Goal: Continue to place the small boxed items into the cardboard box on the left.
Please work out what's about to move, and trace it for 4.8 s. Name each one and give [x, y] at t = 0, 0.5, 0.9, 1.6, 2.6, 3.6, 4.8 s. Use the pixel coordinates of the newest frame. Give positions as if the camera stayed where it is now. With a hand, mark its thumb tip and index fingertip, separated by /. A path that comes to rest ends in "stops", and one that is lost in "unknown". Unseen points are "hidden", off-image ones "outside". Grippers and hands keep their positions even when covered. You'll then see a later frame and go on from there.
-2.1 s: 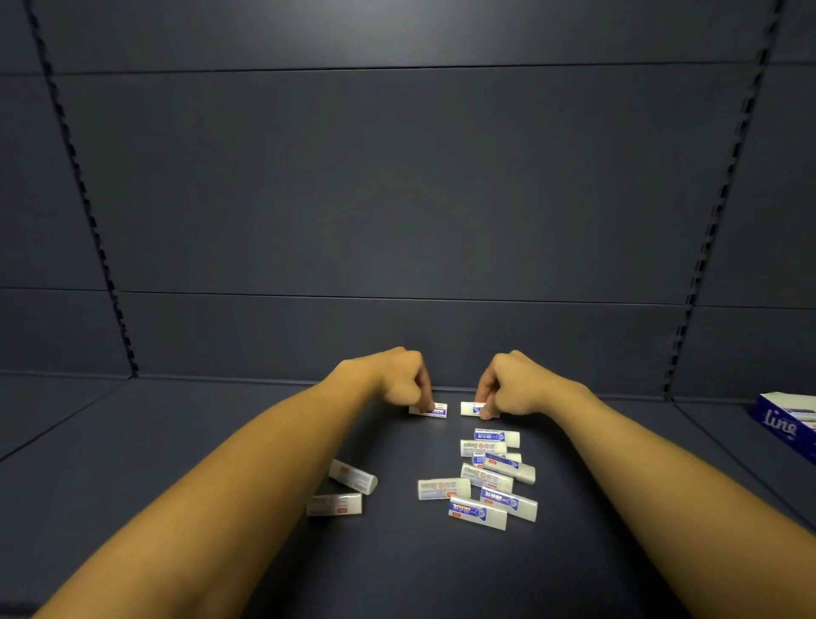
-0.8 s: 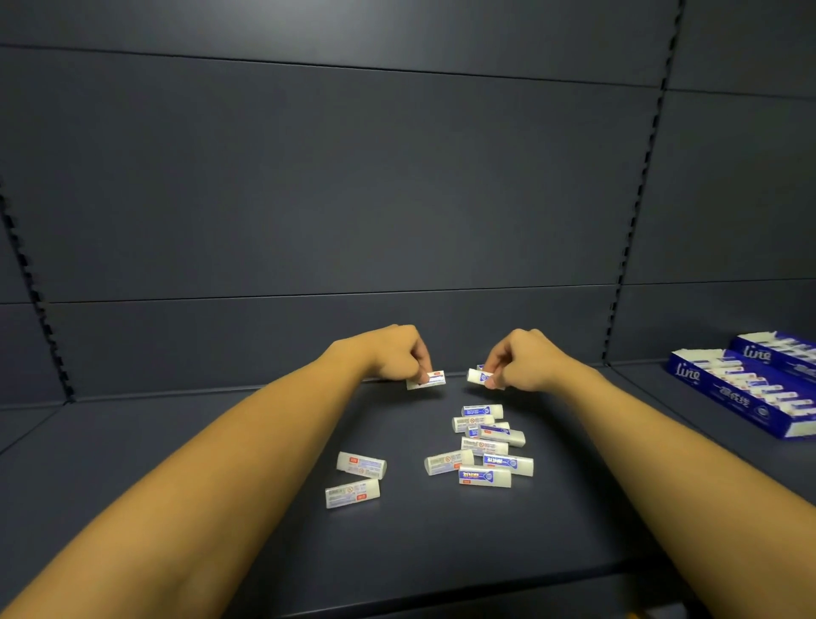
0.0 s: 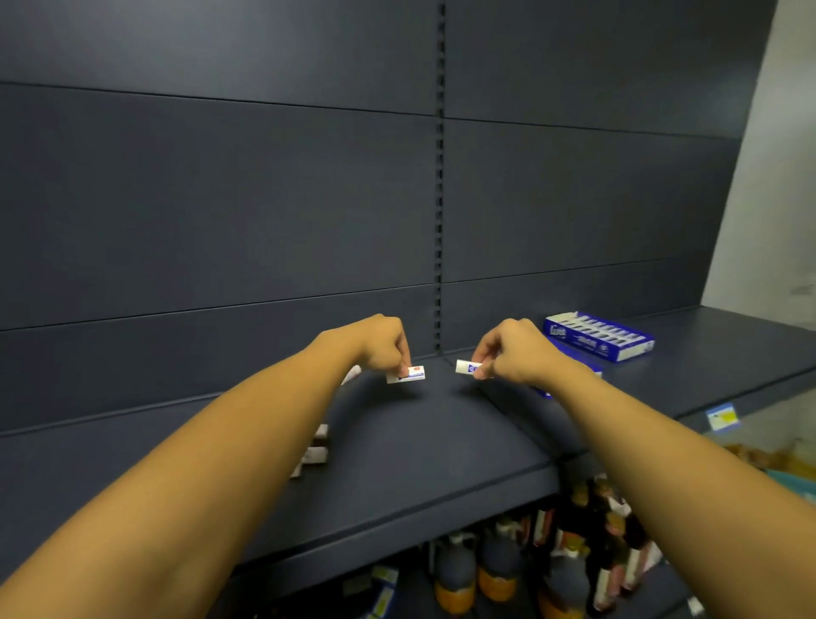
small white eraser with blue label: [407, 374] [497, 368] [508, 339] [507, 326] [507, 349] stops
small white eraser with blue label: [472, 368] [562, 373] [570, 340] [530, 325] [533, 338] stops
left hand: [400, 371]/[404, 375] [495, 364]/[498, 366] [509, 335]/[509, 337] [502, 320]/[507, 321] [510, 343]/[509, 338] stops
right hand: [477, 379]/[476, 370] [565, 383]/[561, 371] [570, 346]/[569, 339] [531, 327]/[528, 321] [532, 338]/[529, 330] [533, 340]/[530, 333] [535, 345]/[531, 338]

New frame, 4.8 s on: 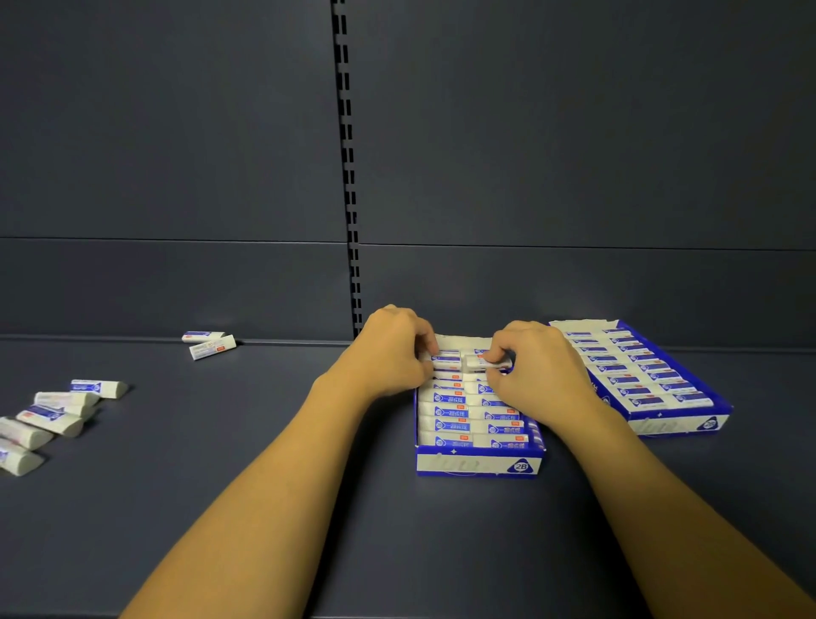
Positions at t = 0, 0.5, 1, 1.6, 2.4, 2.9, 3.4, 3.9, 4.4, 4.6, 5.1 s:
left hand: [431, 360]/[437, 351] [437, 359]/[442, 356] [436, 361]/[440, 357] [437, 358]/[440, 357] [435, 358]/[440, 357] [439, 356]/[440, 360] [420, 330]/[429, 330] [375, 332]/[386, 328] [280, 304]/[258, 322] [192, 319]/[165, 339] outside
right hand: [486, 368]/[485, 354] [485, 366]/[486, 355] [483, 369]/[480, 361] [490, 360]/[480, 347] [483, 365]/[483, 353] [484, 363]/[483, 360] [505, 335]/[499, 324] [537, 326]/[523, 316] [471, 288]/[477, 287] [399, 301]/[409, 305] [134, 337]/[147, 335]

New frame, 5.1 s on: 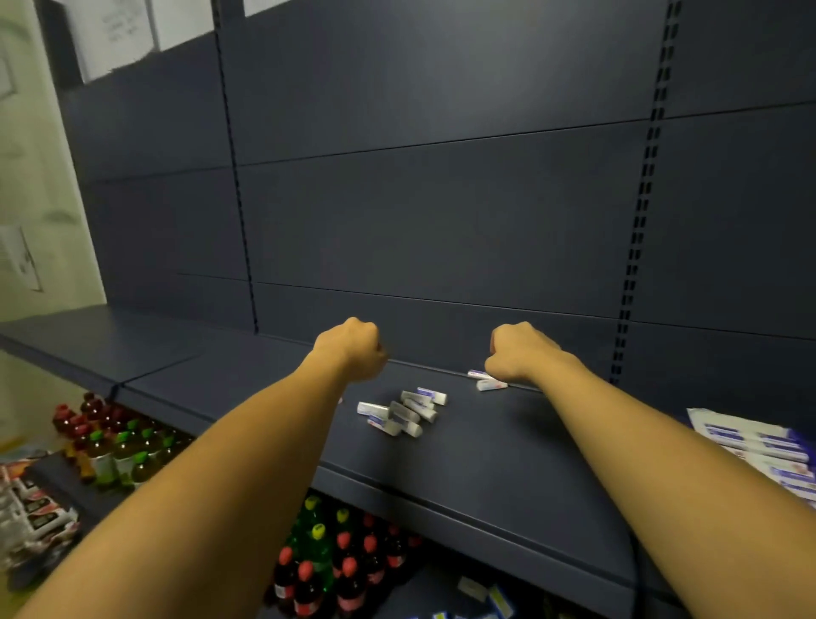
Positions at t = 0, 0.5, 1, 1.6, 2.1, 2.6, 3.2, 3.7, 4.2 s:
small white eraser with blue label: [432, 396] [432, 396] [432, 396] [440, 398] [436, 369] [414, 343] [423, 331] [447, 346] [500, 382]
small white eraser with blue label: [421, 410] [421, 410] [421, 410] [421, 410] [421, 410] [417, 411] [443, 389] [474, 399] [547, 421]
left hand: [376, 348]/[363, 360] [369, 357]/[363, 364] [403, 359]/[407, 361] [432, 391]/[439, 386] [424, 367]/[431, 370] [408, 351]/[414, 352] [422, 338]/[433, 332] [449, 355]/[449, 351] [497, 389]/[499, 384]
right hand: [503, 365]/[502, 366] [466, 363]/[463, 359] [467, 352]/[456, 349] [481, 381]/[467, 380] [429, 405]/[430, 400] [411, 418]/[418, 407] [439, 396]/[441, 387] [466, 403]/[472, 396] [539, 424]/[551, 424]

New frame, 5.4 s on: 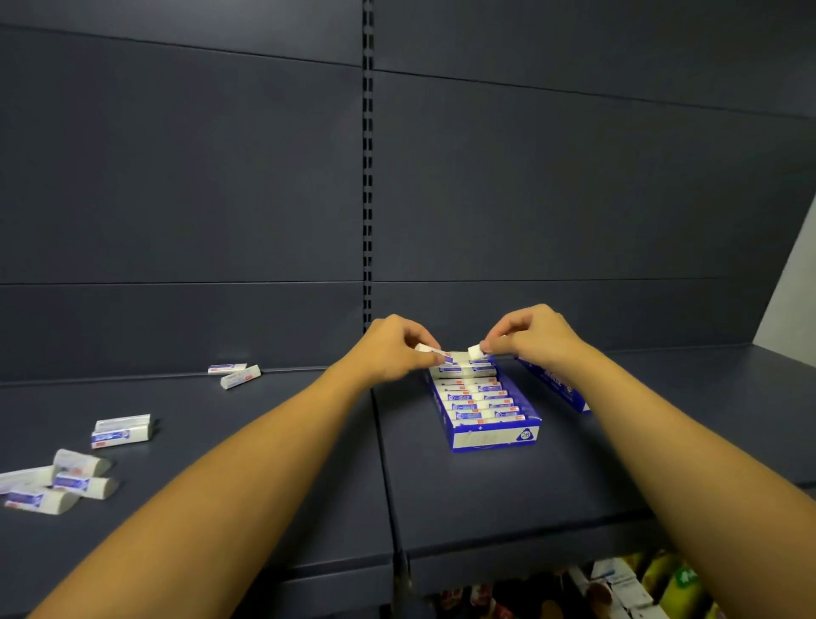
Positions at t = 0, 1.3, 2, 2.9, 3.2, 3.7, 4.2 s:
small white eraser with blue label: [431, 351] [451, 376] stops
small white eraser with blue label: [482, 350] [482, 357] [483, 370] [484, 376] stops
left hand: [443, 358]/[439, 353] [460, 375]/[454, 361] [461, 372]/[455, 361] [434, 358]/[434, 354] [433, 358]/[433, 355] [428, 356]/[432, 350] [354, 361]/[352, 364]
right hand: [482, 345]/[484, 343] [480, 354]/[484, 349] [474, 370]/[481, 363] [475, 372]/[480, 367] [472, 371]/[479, 365] [480, 347]/[486, 352] [448, 340]/[457, 336]

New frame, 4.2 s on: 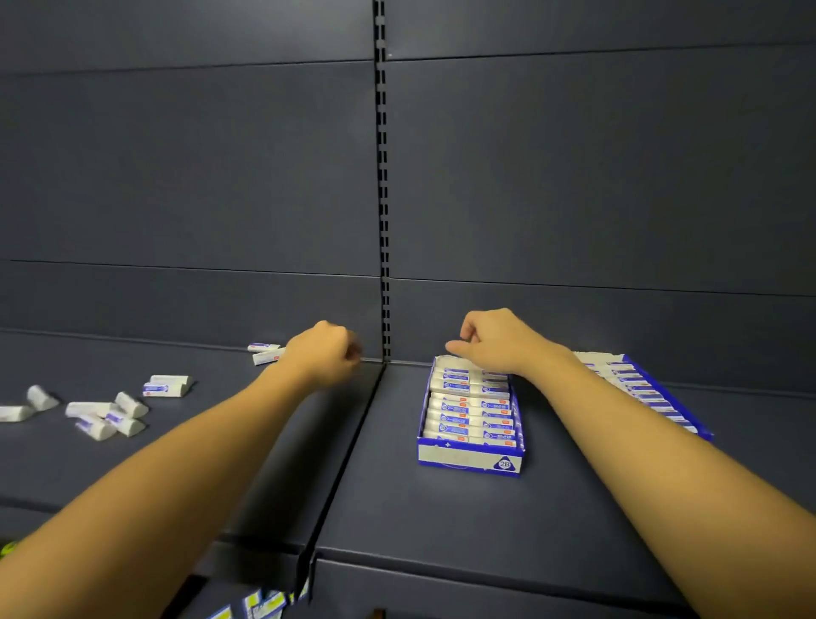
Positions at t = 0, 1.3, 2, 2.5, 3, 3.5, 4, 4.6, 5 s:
small white eraser with blue label: [94, 428] [94, 428] [94, 428] [96, 427] [81, 431] [96, 418] [125, 359] [167, 367] [217, 376]
small white eraser with blue label: [124, 422] [124, 422] [124, 422] [124, 422] [125, 421] [139, 425] [164, 368] [192, 389] [257, 407]
left hand: [351, 355]/[354, 357] [41, 396]/[69, 368] [65, 394]/[91, 384] [81, 421]/[96, 413] [72, 423]/[88, 408] [74, 417]/[96, 408] [108, 361]/[122, 358] [151, 365]/[159, 360] [198, 375]/[206, 371]
right hand: [447, 345]/[465, 342] [131, 391]/[147, 358] [139, 382]/[131, 362] [147, 386]/[140, 377] [121, 409]/[119, 407] [128, 428]/[134, 422] [151, 371]/[155, 375] [180, 394]/[184, 384] [243, 418]/[259, 412]

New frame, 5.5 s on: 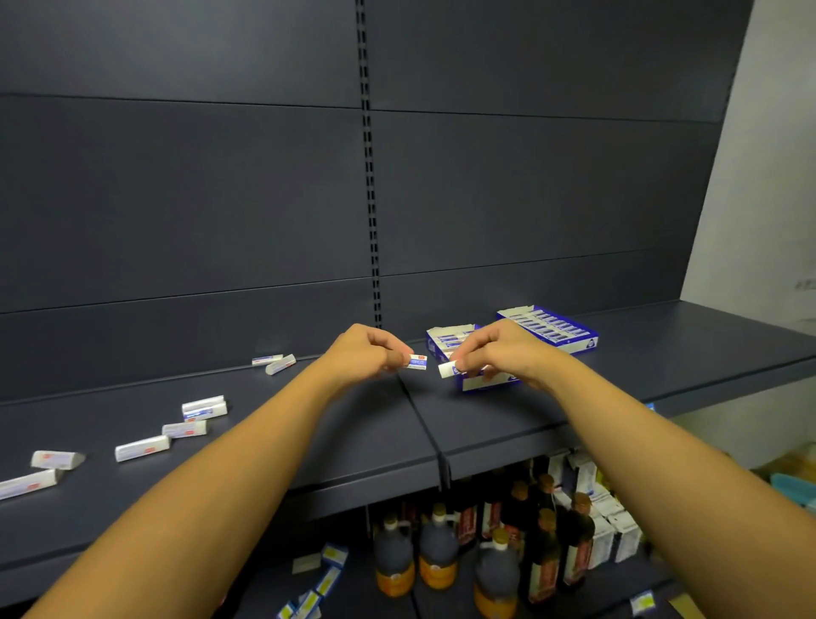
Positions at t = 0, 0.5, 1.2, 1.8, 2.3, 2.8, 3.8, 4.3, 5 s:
small white eraser with blue label: [412, 361] [452, 340] [445, 321] [451, 342] [456, 351] stops
small white eraser with blue label: [454, 368] [491, 337] [477, 320] [477, 338] [480, 339] [480, 338] [477, 342] stops
left hand: [402, 363]/[411, 359] [436, 339]/[434, 341] [445, 323]/[442, 318] [453, 341]/[450, 337] [459, 350]/[458, 344] stops
right hand: [462, 368]/[455, 367] [493, 337]/[492, 338] [478, 320]/[482, 317] [476, 335]/[482, 335] [479, 335]/[484, 334] [479, 336]/[483, 334] [481, 344]/[480, 337] [483, 347]/[481, 337] [482, 349]/[482, 344]

